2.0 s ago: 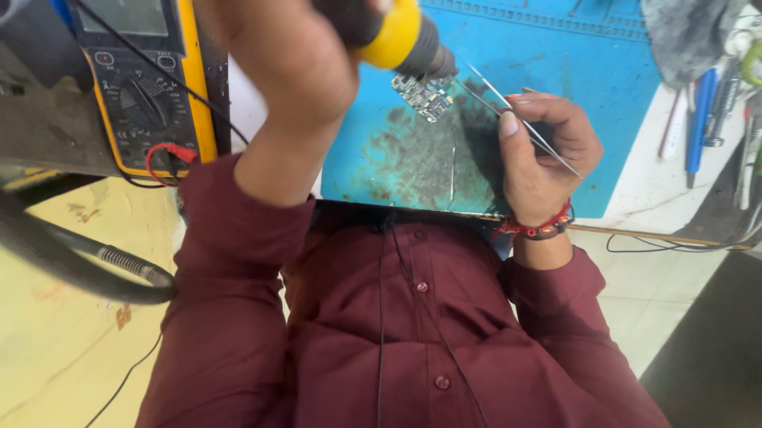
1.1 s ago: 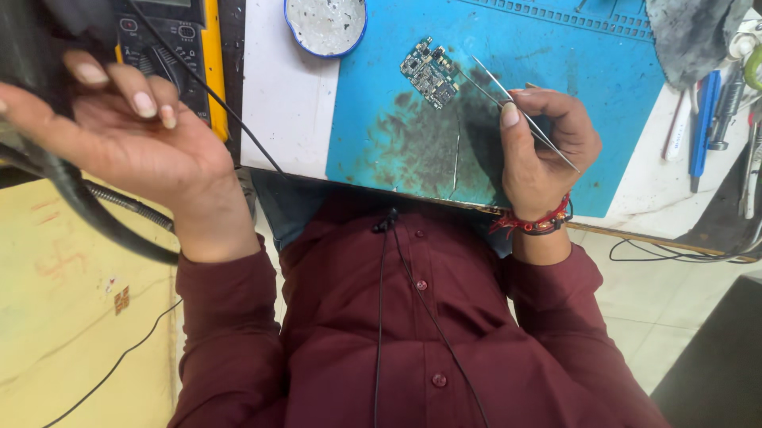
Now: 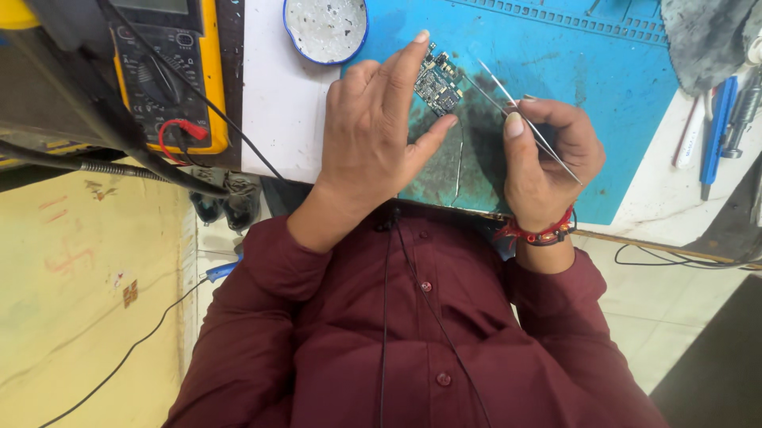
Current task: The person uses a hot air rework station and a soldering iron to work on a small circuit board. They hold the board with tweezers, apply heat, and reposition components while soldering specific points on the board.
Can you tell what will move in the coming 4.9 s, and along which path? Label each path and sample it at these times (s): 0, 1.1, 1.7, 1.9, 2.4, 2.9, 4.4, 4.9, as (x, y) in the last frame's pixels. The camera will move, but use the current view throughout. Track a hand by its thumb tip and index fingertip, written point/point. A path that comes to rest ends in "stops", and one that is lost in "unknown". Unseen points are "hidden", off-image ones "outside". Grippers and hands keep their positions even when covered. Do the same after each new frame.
metal tweezers: (527, 125) (512, 154) (514, 154) (514, 154) (502, 159) (493, 155) (336, 107) (263, 311)
left hand: (444, 123)/(415, 41) (439, 129)/(419, 55) (441, 130)/(423, 55) (443, 129)/(423, 55) (444, 124)/(419, 52) (445, 119)/(416, 52) (386, 115)/(384, 97) (320, 274)/(299, 254)
right hand: (517, 118)/(526, 108) (497, 150)/(510, 138) (500, 152)/(511, 141) (500, 151)/(511, 143) (485, 156)/(496, 143) (482, 159)/(488, 143) (506, 102)/(523, 72) unknown

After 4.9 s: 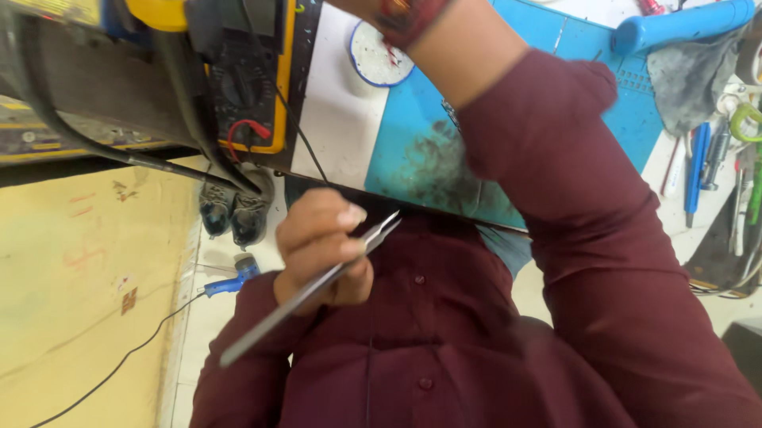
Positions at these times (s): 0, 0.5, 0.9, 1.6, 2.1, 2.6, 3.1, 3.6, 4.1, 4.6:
metal tweezers: (312, 289) (222, 257) (397, 115) (422, 133) (425, 136) (423, 134) (421, 130) (422, 130) (424, 130) (428, 122)
dark grey soldering iron: hidden (485, 43) (593, 169) (540, 208) (534, 206) (535, 204) (541, 205) (539, 204) (536, 203) (544, 197)
left hand: (364, 260)/(349, 240) (295, 237)/(281, 222) (436, 120)/(432, 106) (457, 130)/(453, 120) (458, 129)/(451, 122) (458, 129)/(449, 121) (455, 123)/(450, 115) stops

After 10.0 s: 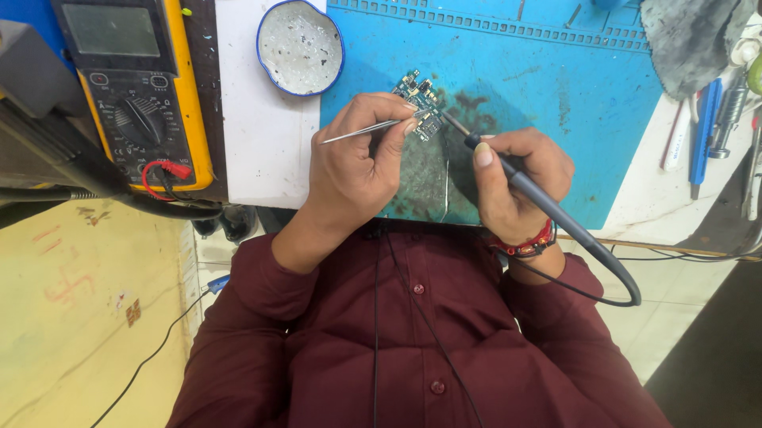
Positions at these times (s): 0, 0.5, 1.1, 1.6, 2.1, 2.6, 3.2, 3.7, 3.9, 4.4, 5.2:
metal tweezers: (374, 127) (374, 127) (373, 127) (374, 128) (374, 128) (373, 127) (373, 127) (350, 119) (353, 115) (341, 123) (369, 138)
dark grey soldering iron: (536, 196) (536, 196) (535, 195) (532, 193) (531, 191) (529, 190) (529, 190) (495, 193) (472, 181) (466, 164) (503, 176)
left hand: (408, 119)/(404, 110) (409, 118)/(403, 110) (409, 118)/(402, 110) (409, 118)/(402, 110) (409, 118)/(402, 111) (410, 118)/(403, 111) (409, 117)/(403, 110) (392, 109)/(380, 97) (393, 103)/(381, 99) (387, 108)/(375, 108) (412, 118)/(409, 106)
right hand: (485, 142)/(490, 144) (479, 142)/(489, 149) (478, 142)/(488, 147) (475, 142)/(485, 145) (473, 141)/(485, 141) (472, 139)/(482, 140) (472, 140)/(482, 140) (459, 146)/(463, 130) (444, 148)/(449, 125) (445, 137)/(454, 104) (472, 134)/(494, 115)

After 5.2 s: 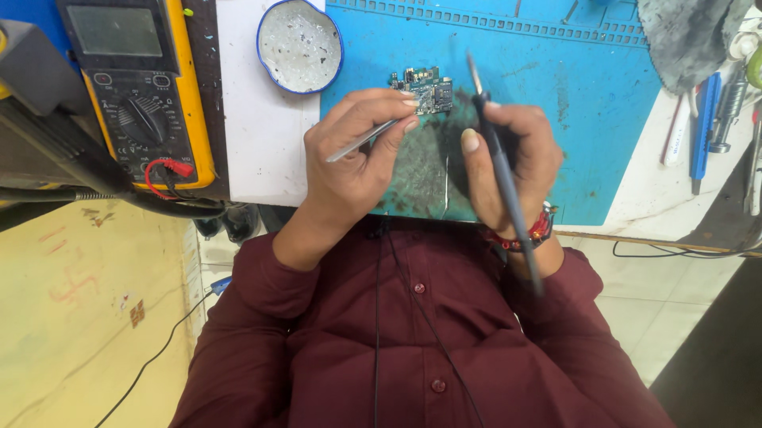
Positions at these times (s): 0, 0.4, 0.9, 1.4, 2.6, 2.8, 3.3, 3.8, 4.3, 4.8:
dark grey soldering iron: (502, 172) (506, 190) (503, 190) (503, 190) (507, 196) (508, 197) (507, 196) (504, 193) (512, 200) (512, 202)
right hand: (471, 131)/(493, 112) (461, 139)/(475, 134) (460, 142)/(472, 136) (459, 143)/(473, 136) (463, 148)/(476, 146) (462, 149)/(475, 146) (463, 149)/(475, 146) (462, 149)/(474, 145) (468, 153)/(480, 150) (470, 154)/(480, 152)

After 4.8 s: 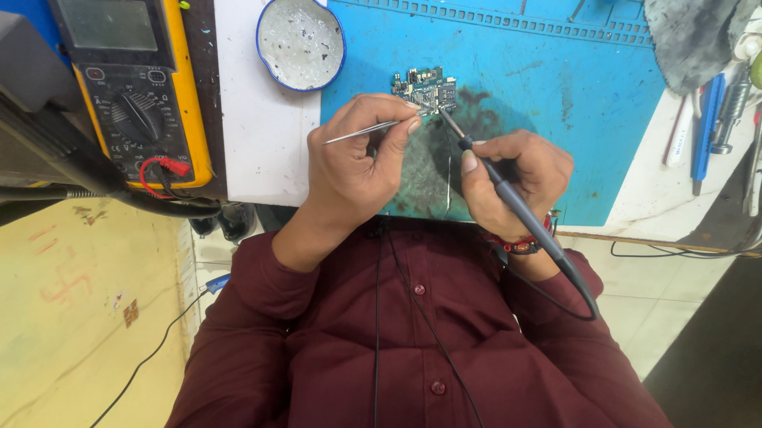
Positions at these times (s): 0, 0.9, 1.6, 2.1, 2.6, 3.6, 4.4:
left hand: (412, 118)/(405, 111) (422, 123)/(420, 115) stops

